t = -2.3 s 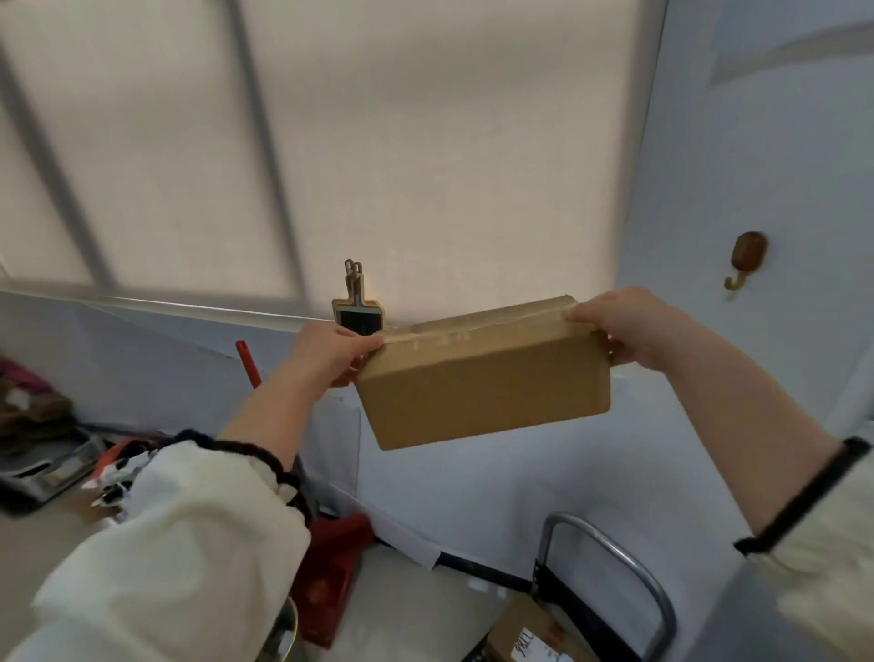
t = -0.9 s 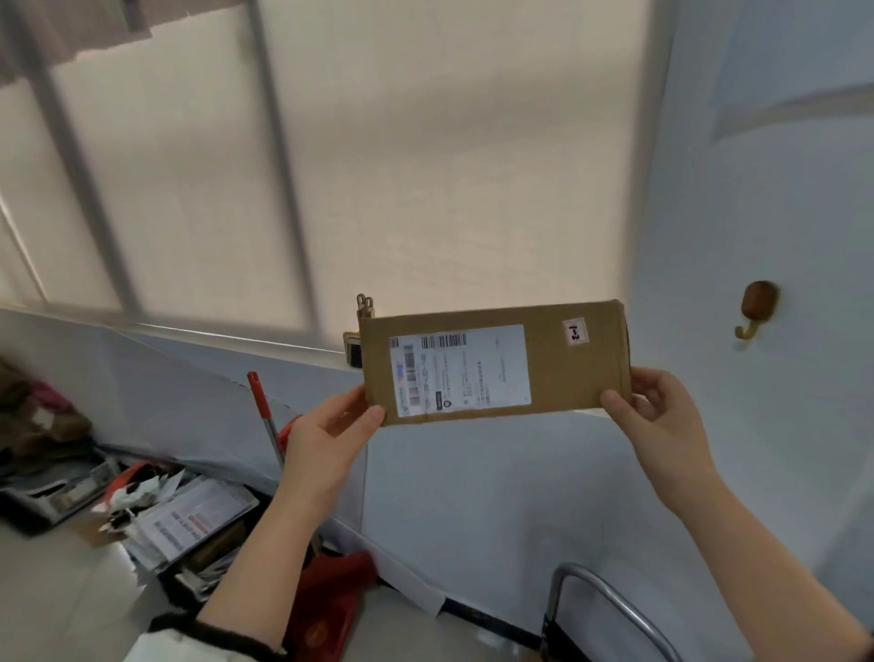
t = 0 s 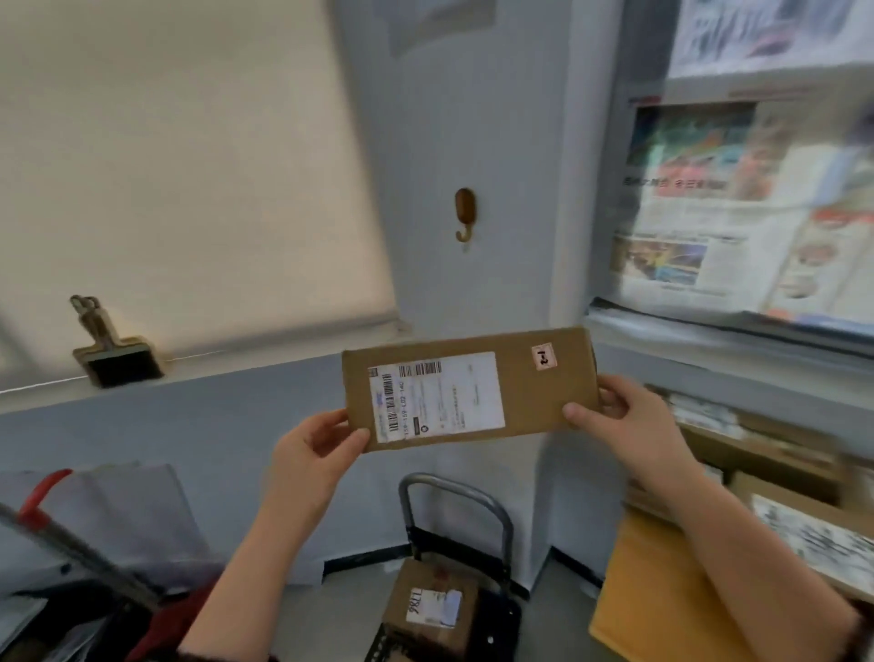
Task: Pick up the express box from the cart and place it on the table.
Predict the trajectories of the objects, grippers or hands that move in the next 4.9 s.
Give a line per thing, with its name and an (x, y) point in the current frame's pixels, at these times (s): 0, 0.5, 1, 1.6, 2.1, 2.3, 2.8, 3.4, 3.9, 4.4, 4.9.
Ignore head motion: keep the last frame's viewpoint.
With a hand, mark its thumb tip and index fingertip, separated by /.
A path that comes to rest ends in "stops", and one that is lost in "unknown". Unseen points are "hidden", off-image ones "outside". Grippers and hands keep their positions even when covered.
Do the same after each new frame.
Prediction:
long cardboard box with white label and small sticker: (471, 389) outside outside outside outside outside outside outside hidden hidden hidden
left hand: (363, 434)/(358, 412) (742, 582)/(745, 556) outside outside outside outside outside (766, 601)/(693, 529) outside outside outside
right hand: (561, 407)/(575, 372) outside outside outside outside outside outside outside outside/(541, 618) (442, 655)/(424, 613) outside

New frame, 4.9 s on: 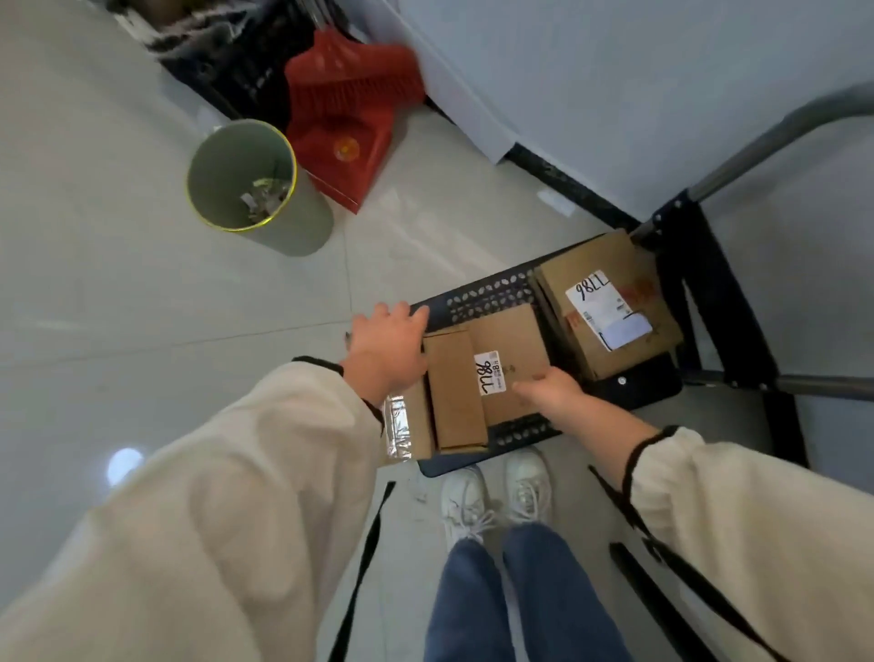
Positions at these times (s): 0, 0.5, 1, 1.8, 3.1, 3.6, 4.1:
left hand: (425, 348)/(423, 304) (475, 354)/(474, 313) (480, 349)/(477, 305) unknown
right hand: (510, 386)/(525, 384) (489, 408)/(488, 420) (486, 403)/(495, 413) unknown

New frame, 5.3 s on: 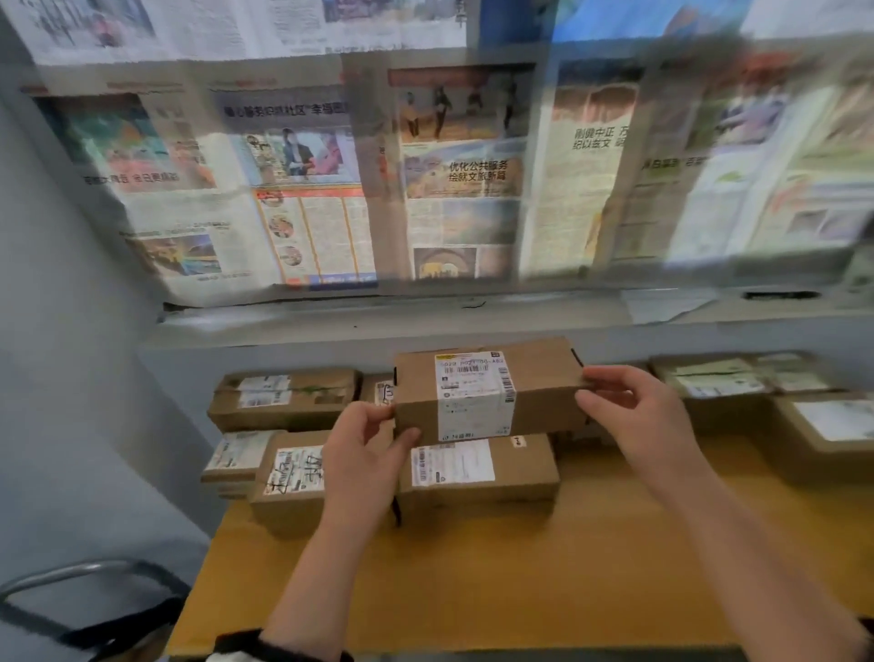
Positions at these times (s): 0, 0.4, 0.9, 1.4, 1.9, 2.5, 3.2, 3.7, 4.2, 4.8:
slim cardboard box with wraparound label: (489, 390) (592, 390) (626, 438) (616, 448) (615, 452) (607, 455) hidden hidden hidden hidden
left hand: (415, 434)/(399, 419) (533, 408)/(528, 413) (577, 440)/(573, 451) (576, 467)/(569, 471) (571, 465)/(560, 464) (545, 449)/(532, 429) outside outside outside outside
right hand: (573, 394)/(579, 367) (667, 389)/(671, 375) (684, 447)/(684, 437) (655, 451)/(663, 448) (646, 446)/(664, 450) (617, 424)/(623, 401) (122, 612)/(112, 546) outside outside outside

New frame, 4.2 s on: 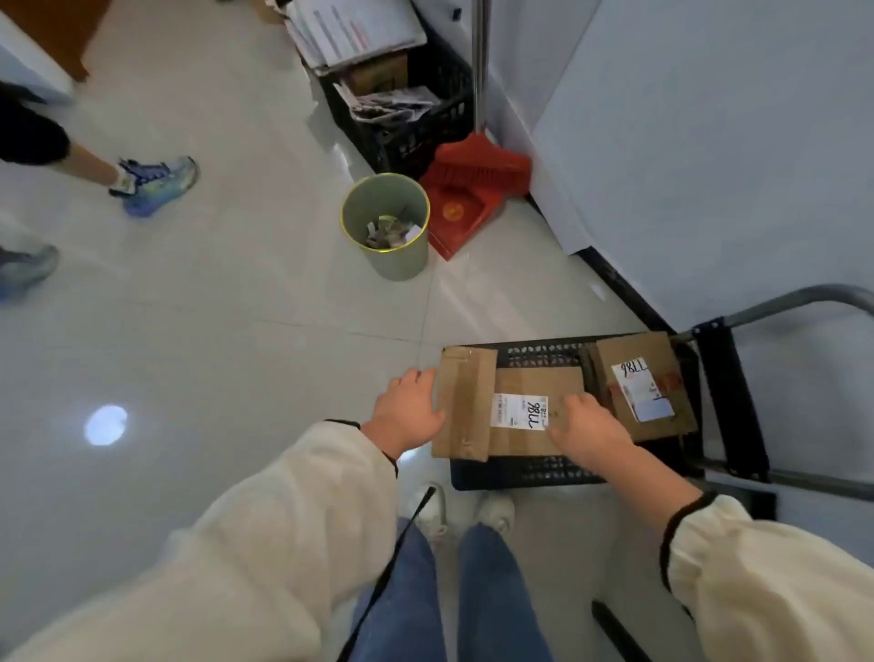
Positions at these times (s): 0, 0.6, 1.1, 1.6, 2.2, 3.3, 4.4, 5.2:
taped cardboard box with yellow-cornered 7786 label: (464, 403) (467, 404) (475, 342) outside hidden hidden hidden hidden
left hand: (442, 408)/(430, 369) (455, 399)/(452, 389) (464, 334)/(466, 321) outside unknown
right hand: (547, 423)/(561, 404) (481, 399)/(483, 399) (489, 338)/(491, 342) outside unknown

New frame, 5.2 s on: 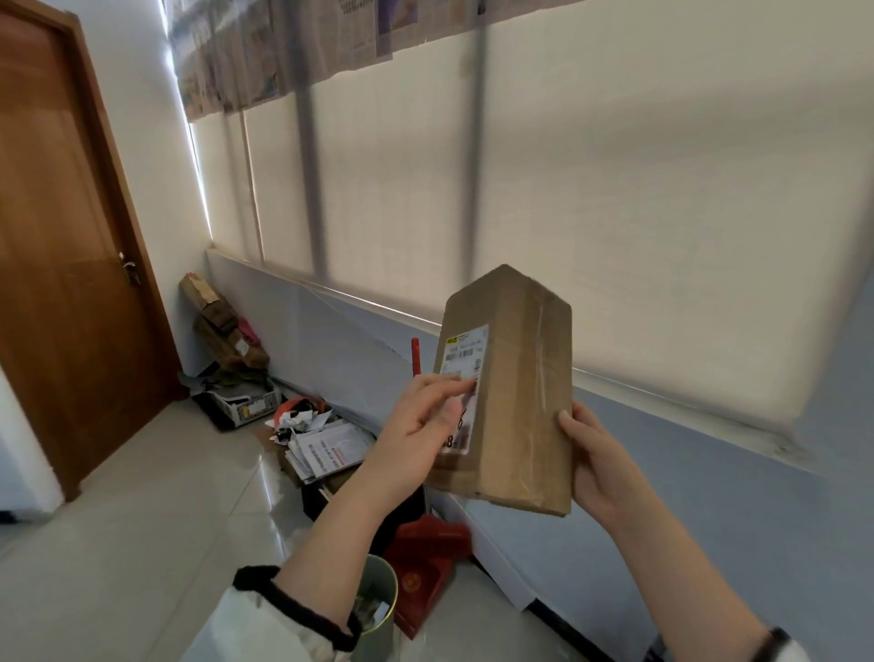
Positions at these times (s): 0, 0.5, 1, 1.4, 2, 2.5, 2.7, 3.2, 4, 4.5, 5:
taped cardboard box with yellow-cornered 7786 label: (505, 393) (490, 440) (594, 487) outside hidden hidden hidden hidden hidden hidden hidden
left hand: (469, 398)/(482, 382) (467, 447)/(459, 406) (540, 494)/(532, 440) outside unknown
right hand: (553, 418)/(537, 399) (538, 467)/(546, 439) (618, 506)/(609, 486) outside unknown

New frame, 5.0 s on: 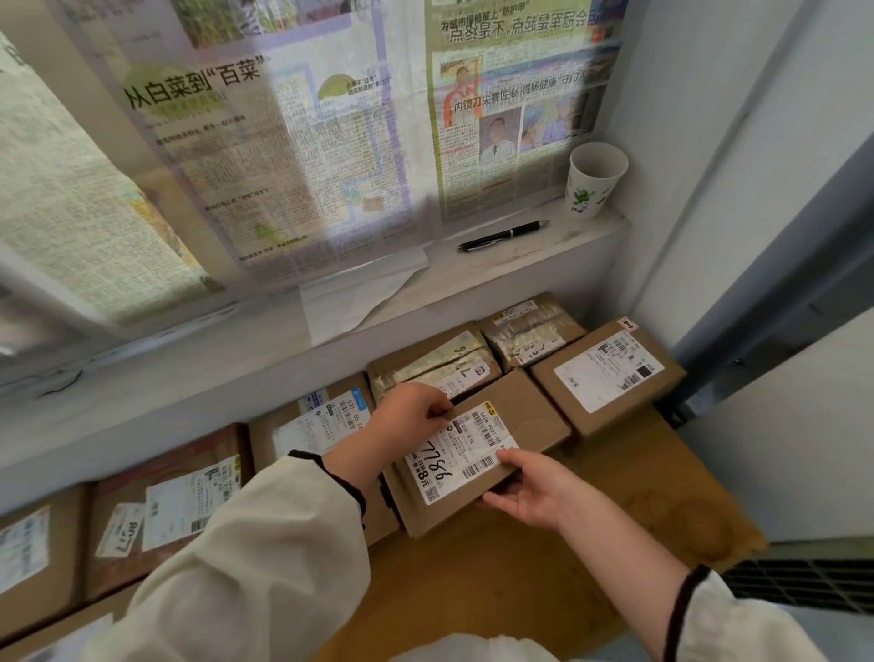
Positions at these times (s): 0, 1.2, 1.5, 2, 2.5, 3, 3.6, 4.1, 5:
taped cardboard box with yellow-cornered 7786 label: (471, 448) (487, 456) (489, 454) (488, 454) (493, 469) (493, 469) hidden hidden hidden
short cardboard box with white label and corner sticker: (606, 375) (603, 377) (604, 379) (600, 382) (601, 406) (601, 406) hidden hidden hidden
left hand: (443, 418)/(451, 402) (432, 514)/(394, 450) (430, 513)/(392, 448) (429, 512)/(394, 447) (410, 488)/(379, 427) outside unknown
right hand: (493, 457)/(490, 461) (675, 375)/(701, 363) (663, 383)/(684, 365) (647, 387)/(652, 377) (583, 370)/(608, 318) (233, 588)/(215, 487) unknown

